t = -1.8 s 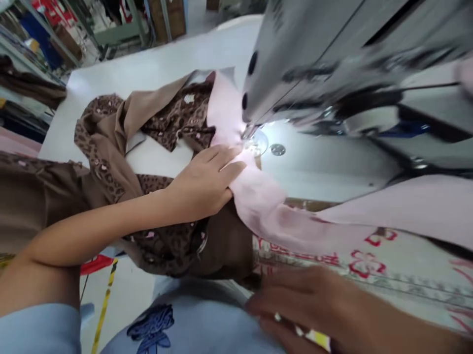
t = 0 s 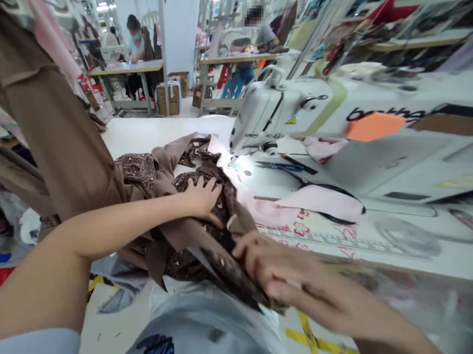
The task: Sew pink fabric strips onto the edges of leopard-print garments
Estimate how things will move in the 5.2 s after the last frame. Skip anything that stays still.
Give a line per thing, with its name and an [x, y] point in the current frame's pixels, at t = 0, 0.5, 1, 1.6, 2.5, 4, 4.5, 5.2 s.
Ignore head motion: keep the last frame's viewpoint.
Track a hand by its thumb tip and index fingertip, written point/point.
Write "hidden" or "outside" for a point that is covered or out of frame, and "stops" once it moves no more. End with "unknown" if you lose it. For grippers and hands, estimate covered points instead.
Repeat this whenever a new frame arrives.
brown leopard-print garment: [188, 216] [196, 216] [196, 210] [190, 207] [181, 191] [188, 185] [195, 182] [199, 179]
pink fabric strip: [266, 211] [266, 211] [264, 214] [245, 219] [218, 216] [213, 216] [221, 209] [223, 211]
left hand: [216, 211]/[217, 179] [191, 214]/[204, 185] [221, 182]/[220, 183] [228, 190]/[237, 182] [225, 191]/[232, 190] [242, 255]/[249, 248] [245, 252]/[251, 249] [256, 253]/[256, 249]
right hand: [269, 272]/[277, 290] [229, 262]/[220, 254] [305, 236]/[289, 221] [285, 208]/[279, 199] [238, 270]/[229, 262] [246, 251]/[256, 264] [248, 225]/[261, 246] [257, 226]/[266, 245]

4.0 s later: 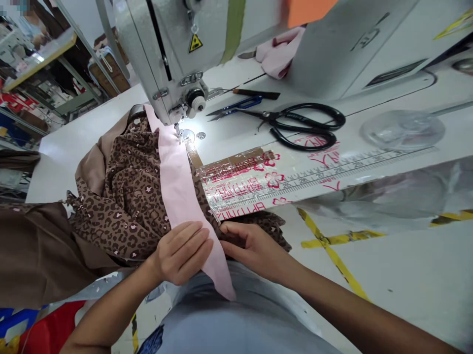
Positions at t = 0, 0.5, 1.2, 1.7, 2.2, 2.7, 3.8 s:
brown leopard-print garment: [126, 202] [123, 201] [125, 196] [125, 198] [124, 194] [123, 194] [136, 191]
pink fabric strip: [183, 206] [183, 197] [187, 198] [186, 198] [178, 177] [181, 180] [189, 188]
left hand: [207, 255]/[215, 241] [202, 260]/[208, 254] [211, 261]/[215, 248] [219, 262]/[224, 247] [224, 232]/[232, 209] [217, 223]/[212, 221] [167, 156]/[160, 146]
right hand: [217, 241]/[231, 250] [200, 221]/[224, 236] [209, 218]/[227, 234] [209, 228]/[229, 241] [218, 219]/[227, 237] [225, 227]/[227, 250] [224, 220]/[208, 224]

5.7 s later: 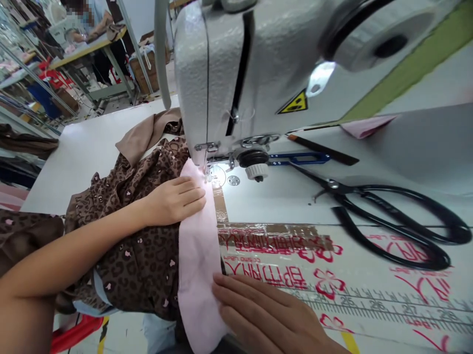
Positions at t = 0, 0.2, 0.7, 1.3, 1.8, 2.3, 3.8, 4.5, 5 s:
brown leopard-print garment: [133, 236] [131, 231] [134, 237] [141, 234] [131, 241] [135, 204] [127, 200] [132, 205] [128, 193]
pink fabric strip: [198, 236] [196, 239] [201, 238] [203, 238] [197, 235] [201, 233] [199, 231] [200, 228] [197, 210]
left hand: [201, 207]/[204, 206] [202, 205]/[199, 205] [207, 205]/[217, 200] [199, 207]/[216, 202] [197, 214]/[211, 209] [201, 222]/[216, 216] [193, 225]/[214, 214] [190, 219]/[212, 210] [195, 212]/[212, 199]
right hand: [256, 331]/[220, 315] [247, 332]/[214, 314] [258, 344]/[220, 323] [244, 310]/[222, 301] [249, 314]/[217, 300] unknown

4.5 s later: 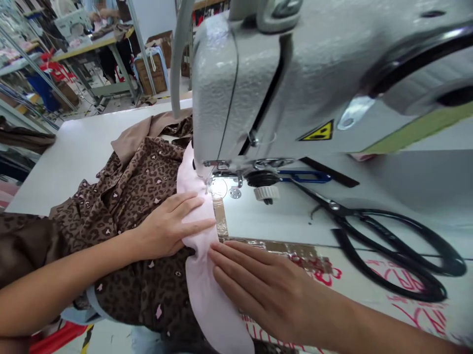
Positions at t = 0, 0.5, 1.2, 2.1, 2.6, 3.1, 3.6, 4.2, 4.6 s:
brown leopard-print garment: [129, 211] [127, 198] [136, 197] [134, 204] [132, 184] [159, 191] [126, 223] [144, 233] [129, 224]
pink fabric strip: [200, 241] [197, 221] [196, 222] [198, 228] [197, 203] [195, 194] [195, 194] [195, 194] [192, 188]
left hand: [189, 229]/[212, 222] [195, 222]/[212, 209] [195, 215]/[197, 215] [199, 222]/[209, 213] [196, 199]/[207, 196] [151, 160]/[149, 146] [137, 324]/[139, 312] [131, 191]/[134, 191] [201, 228]/[197, 228]
right hand: [233, 282]/[212, 270] [230, 261]/[209, 251] [219, 238]/[208, 233] [220, 234]/[209, 230] [221, 211]/[209, 203] unknown

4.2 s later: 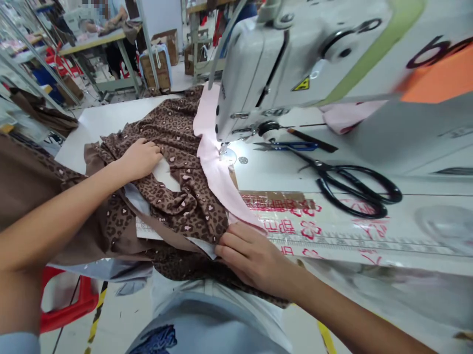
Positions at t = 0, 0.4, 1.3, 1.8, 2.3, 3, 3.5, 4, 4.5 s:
brown leopard-print garment: [174, 187] [162, 179] [163, 165] [168, 152] [164, 157] [169, 160] [165, 154] [163, 157] [158, 172]
pink fabric strip: [212, 162] [211, 155] [210, 177] [203, 169] [215, 170] [217, 171] [211, 166] [216, 165] [213, 156]
left hand: [158, 159]/[160, 161] [221, 180]/[217, 183] [219, 175]/[225, 172] [213, 160]/[219, 159] [221, 172]/[225, 172] [226, 169]/[232, 166] [223, 168]/[231, 164] [226, 170]/[232, 166] [227, 225]/[226, 212]
right hand: [219, 254]/[218, 258] [259, 218]/[255, 221] [240, 164]/[233, 165] [227, 158]/[222, 160] unknown

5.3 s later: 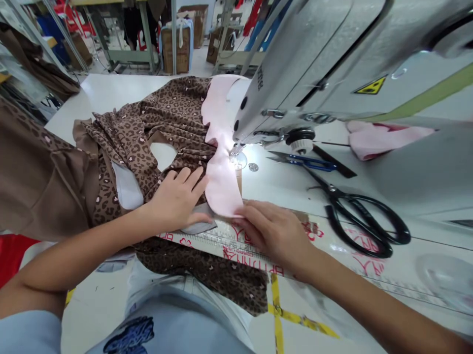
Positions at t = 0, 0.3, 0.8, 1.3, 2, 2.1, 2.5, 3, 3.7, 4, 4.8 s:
brown leopard-print garment: [148, 172] [149, 172] [152, 169] [153, 167] [154, 162] [156, 161] [159, 146] [167, 141] [163, 138] [163, 138] [160, 143]
pink fabric strip: [220, 152] [220, 153] [219, 155] [221, 154] [223, 147] [224, 147] [226, 151] [231, 149] [228, 146] [226, 143] [225, 135]
left hand: [213, 220]/[206, 183] [210, 237]/[196, 219] [210, 255]/[214, 248] [220, 244]/[223, 238] [221, 244]/[225, 237] [222, 243]/[226, 236] [221, 179]/[230, 176] [229, 173]/[234, 172] [224, 167]/[235, 167] [221, 177]/[233, 175] [224, 182]/[233, 174]
right hand: [239, 213]/[238, 215] [217, 217]/[214, 219] [222, 226]/[211, 221] [232, 225]/[219, 224] [232, 230]/[225, 229] [234, 231]/[225, 229] [252, 238]/[228, 222] [246, 236]/[224, 223] [248, 224]/[229, 217] [246, 225]/[232, 221] [245, 207]/[234, 200]

